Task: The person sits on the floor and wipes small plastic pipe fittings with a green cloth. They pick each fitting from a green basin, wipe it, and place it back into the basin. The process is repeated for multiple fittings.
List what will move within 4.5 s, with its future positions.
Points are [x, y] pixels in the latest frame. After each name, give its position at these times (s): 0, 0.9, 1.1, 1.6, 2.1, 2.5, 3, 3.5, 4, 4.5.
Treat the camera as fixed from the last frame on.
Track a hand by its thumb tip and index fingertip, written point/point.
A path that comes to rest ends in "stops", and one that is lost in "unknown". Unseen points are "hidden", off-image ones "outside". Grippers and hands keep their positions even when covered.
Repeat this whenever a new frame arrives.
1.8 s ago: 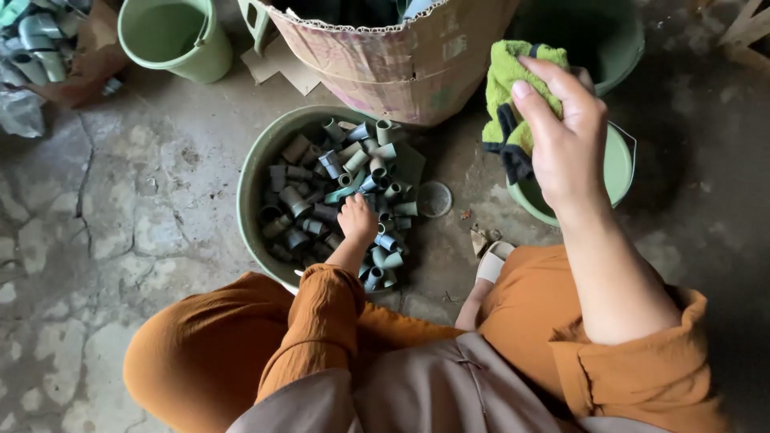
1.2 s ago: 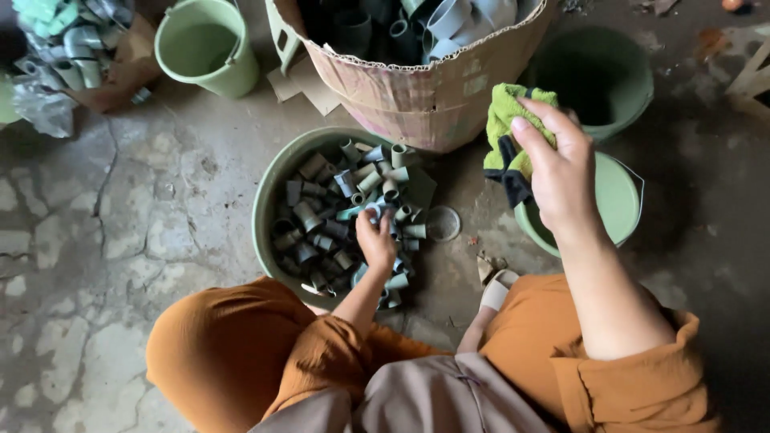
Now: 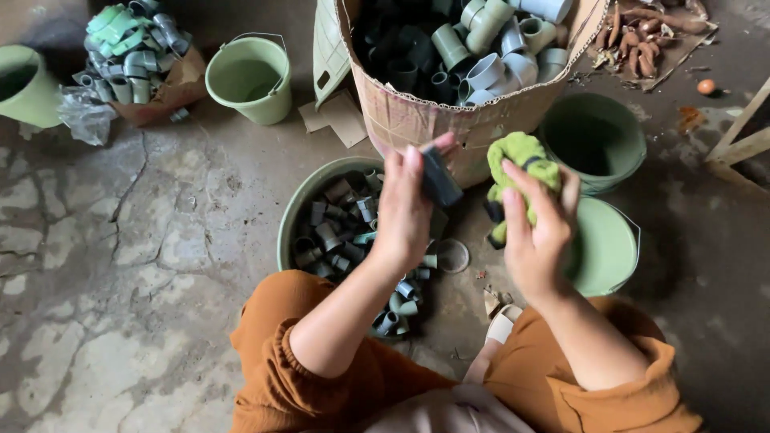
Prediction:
green cloth with black trim: [520, 178] [487, 201] [477, 237] [485, 203] [478, 218] [483, 207] [485, 214] [473, 228] [489, 269] [486, 200]
dark blue-gray pipe adapter: [438, 177] [450, 197] [463, 204] [445, 188] [440, 187] [418, 162] [463, 190] [441, 184] [480, 205] hidden
left hand: [410, 152]/[419, 159] [416, 167]/[445, 185] [436, 175]/[454, 195] [469, 182]/[430, 167] [465, 186]/[422, 167] [410, 153]/[406, 143] [457, 183]/[456, 153] [418, 152]/[461, 156] [507, 221]/[500, 179] [456, 222]/[465, 186]
right hand: [512, 188]/[506, 165] [486, 215]/[481, 187] [484, 225]/[475, 198] [475, 207]/[475, 175] [468, 215]/[465, 185] [477, 215]/[474, 194] [488, 206]/[479, 187] [464, 203]/[459, 184] [494, 214]/[479, 204] [471, 222]/[472, 202]

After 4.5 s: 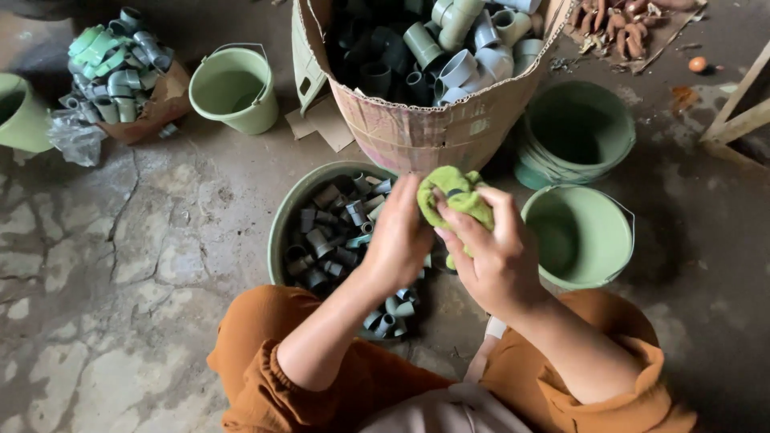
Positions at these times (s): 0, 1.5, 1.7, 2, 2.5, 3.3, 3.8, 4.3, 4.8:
green cloth with black trim: [455, 204] [584, 186] [586, 190] [577, 188] [555, 183] [451, 178] [464, 191] [452, 213] [456, 192]
gray ribbed pipe adapter: hidden hidden hidden hidden [404, 278] [405, 226] [407, 162] [445, 184] [394, 154]
left hand: [431, 227]/[435, 190] [401, 324]/[402, 319] [399, 324]/[398, 322] [395, 325]/[396, 319] [411, 282]/[385, 284] [423, 192]/[442, 184] [393, 169]/[409, 150] [451, 208]/[438, 171] [384, 162]/[382, 139]
right hand: [442, 227]/[441, 207] [601, 150]/[596, 158] [604, 157]/[590, 157] unknown

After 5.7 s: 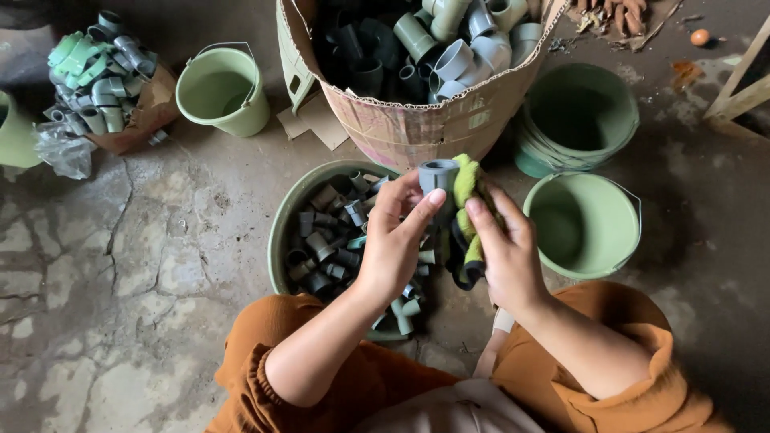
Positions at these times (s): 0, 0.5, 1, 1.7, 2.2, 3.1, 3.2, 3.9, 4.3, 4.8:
green cloth with black trim: [468, 219] [468, 214] [463, 217] [464, 241] [487, 224] [565, 148] [566, 146] [568, 166] [569, 177] [564, 175]
gray ribbed pipe adapter: [438, 186] [433, 188] [428, 189] [446, 200] [441, 210] [428, 52] [425, 27] hidden hidden hidden
left hand: [438, 195]/[429, 170] [451, 200]/[435, 178] [439, 198]/[423, 176] [461, 227]/[438, 173] [441, 217]/[434, 179] [435, 29]/[431, 41] [428, 4]/[425, 19] [414, 311]/[400, 300] [420, 326]/[422, 321] [416, 321]/[416, 312]
right hand: [471, 199]/[464, 172] [464, 198]/[463, 169] [455, 206]/[457, 172] [474, 193]/[455, 177] [479, 193]/[464, 179] [585, 117]/[577, 102] [585, 116]/[578, 102] unknown

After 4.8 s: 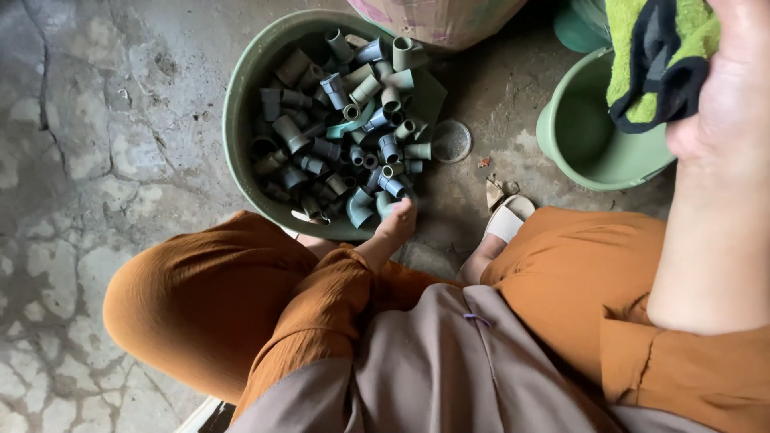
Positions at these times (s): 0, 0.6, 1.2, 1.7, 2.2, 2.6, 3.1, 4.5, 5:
green cloth with black trim: [659, 60] [644, 66] [551, 62] [441, 122] [497, 101] [454, 124] [521, 93] [524, 133] [468, 208]
gray-green tee pipe fitting: hidden hidden [431, 34] [404, 61] [417, 70] [431, 79] [353, 57] [448, 45] [418, 53]
left hand: [408, 218]/[407, 208] [383, 191]/[383, 188] [379, 33]/[400, 54] [345, 55]/[377, 50] [417, 119]/[452, 68] [357, 86]/[400, 41] [269, 35]/[308, 28] [402, 92]/[402, 51] [417, 77]/[436, 32]
right hand: outside outside [596, 9]/outside [419, 167]/[394, 139] [469, 136]/[455, 68] [435, 171]/[419, 125] [496, 135]/[503, 78] [452, 142]/[482, 82] [420, 142]/[427, 145]

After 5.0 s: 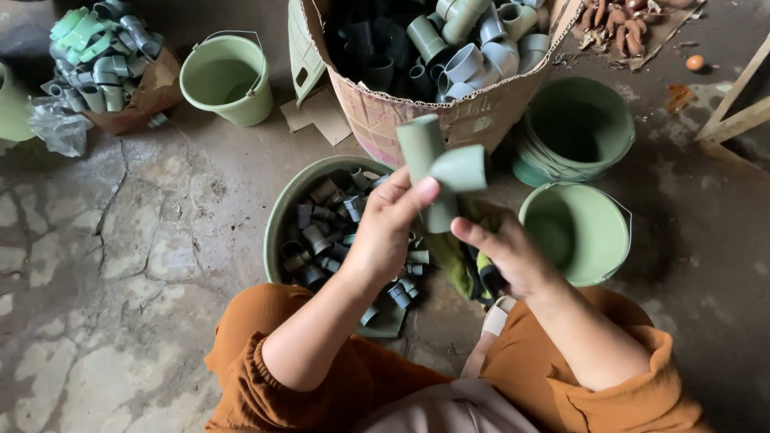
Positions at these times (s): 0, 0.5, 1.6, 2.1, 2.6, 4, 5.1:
green cloth with black trim: [469, 259] [472, 203] [500, 237] [514, 189] [505, 178] [470, 204] [463, 231]
gray-green tee pipe fitting: [437, 172] [444, 204] [454, 196] [445, 197] [426, 207] [428, 184] [440, 191]
left hand: [436, 183]/[444, 164] [424, 168]/[447, 186] [464, 217]/[440, 177] [415, 174]/[437, 168] [408, 178]/[445, 185] [425, 177]/[415, 171] [415, 179]/[417, 164]
right hand: [439, 217]/[441, 223] [484, 202]/[473, 175] [496, 202]/[483, 184] [511, 194]/[505, 173] [500, 192]/[489, 175] [452, 219]/[444, 198] [461, 217]/[467, 172]

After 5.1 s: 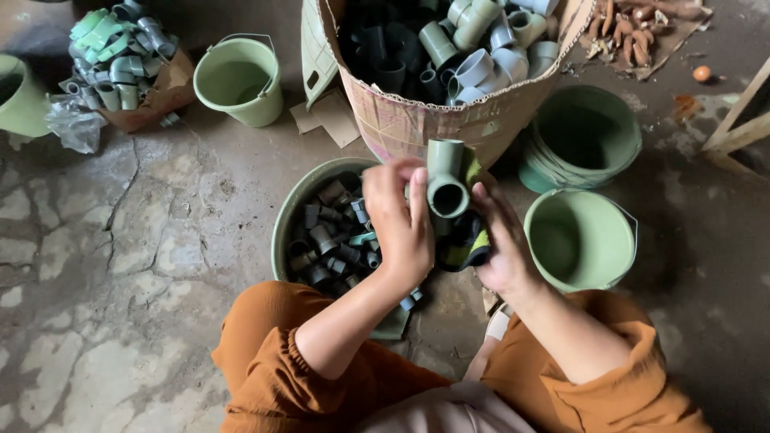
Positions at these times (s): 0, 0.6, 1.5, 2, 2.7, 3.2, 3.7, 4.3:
green cloth with black trim: [467, 229] [482, 226] [562, 165] [570, 160] [547, 178] [542, 176] [518, 174] [471, 174]
gray-green tee pipe fitting: [445, 188] [442, 198] [409, 57] [437, 48] stops
small blue-gray pipe coupling: hidden hidden hidden hidden hidden hidden [458, 239] [449, 195]
left hand: [421, 175]/[423, 161] [420, 180]/[426, 183] [391, 29]/[418, 54] [468, 122]/[475, 152] [410, 313]/[410, 306] [406, 311]/[406, 304] [458, 234]/[447, 224] [452, 190]/[454, 176]
right hand: [465, 215]/[472, 171] [483, 191]/[466, 174] [576, 124]/[558, 136] [591, 119]/[570, 128] [544, 167]/[545, 159] [540, 174]/[549, 154] [526, 177]/[523, 154] [476, 197]/[474, 162]

